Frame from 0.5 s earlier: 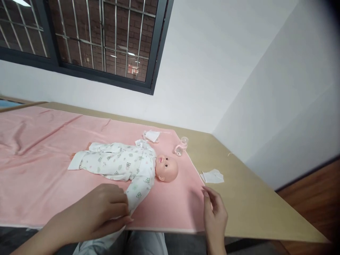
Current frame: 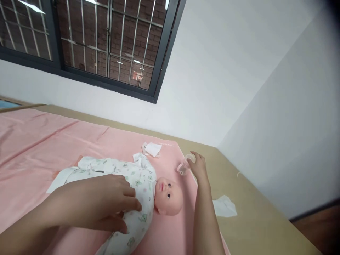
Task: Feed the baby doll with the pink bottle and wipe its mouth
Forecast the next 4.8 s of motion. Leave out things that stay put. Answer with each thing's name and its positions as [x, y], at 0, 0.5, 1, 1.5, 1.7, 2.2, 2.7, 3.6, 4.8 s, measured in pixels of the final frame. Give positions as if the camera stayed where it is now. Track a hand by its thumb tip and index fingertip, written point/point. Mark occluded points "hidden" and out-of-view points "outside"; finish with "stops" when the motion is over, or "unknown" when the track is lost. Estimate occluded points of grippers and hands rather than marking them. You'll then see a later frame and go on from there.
pink baby bottle with handles: [183, 167] [181, 166] [154, 153] [147, 158] [147, 159] [146, 158] [144, 159] [118, 141] [115, 143]
clear bottle cap: [190, 159] [188, 158] [169, 149] [159, 152] [159, 154] [158, 154] [157, 154] [178, 166] [177, 167]
right hand: [189, 159]/[190, 153] [185, 157]/[190, 153] [164, 153]/[167, 140] [150, 159]/[155, 144] [150, 159]/[155, 146] [151, 159]/[155, 147] [152, 158]/[156, 146] [173, 167]/[179, 161] [180, 162]/[181, 162]

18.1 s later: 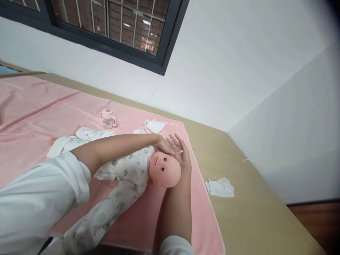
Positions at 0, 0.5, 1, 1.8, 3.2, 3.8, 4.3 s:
white tissue: [156, 126] [156, 126] [156, 126] [168, 137] [149, 150] [150, 171] [150, 173]
left hand: [185, 154]/[180, 159] [177, 150]/[172, 151] unknown

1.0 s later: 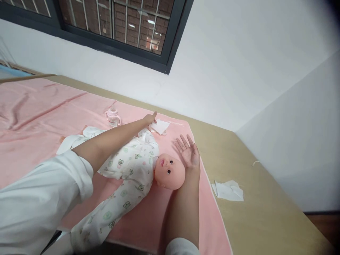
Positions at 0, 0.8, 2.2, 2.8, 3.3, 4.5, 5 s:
white tissue: [160, 126] [172, 137] [152, 150] [153, 170] [153, 172] [158, 162] [158, 164]
right hand: [195, 142]/[188, 136] [185, 140]/[179, 137] [173, 134]/[172, 126] [180, 136]/[177, 133] [179, 141]/[175, 140] stops

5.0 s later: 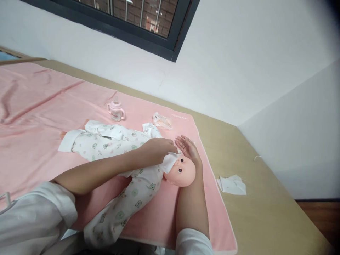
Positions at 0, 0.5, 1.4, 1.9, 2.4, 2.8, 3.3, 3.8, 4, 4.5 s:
left hand: [164, 152]/[175, 158] [163, 151]/[172, 158] [157, 155]/[171, 163] [157, 151]/[170, 157] [158, 150]/[171, 155] [158, 151]/[174, 157] [158, 152]/[175, 160] [158, 148]/[172, 154] [156, 149]/[172, 156] [156, 155]/[171, 165]

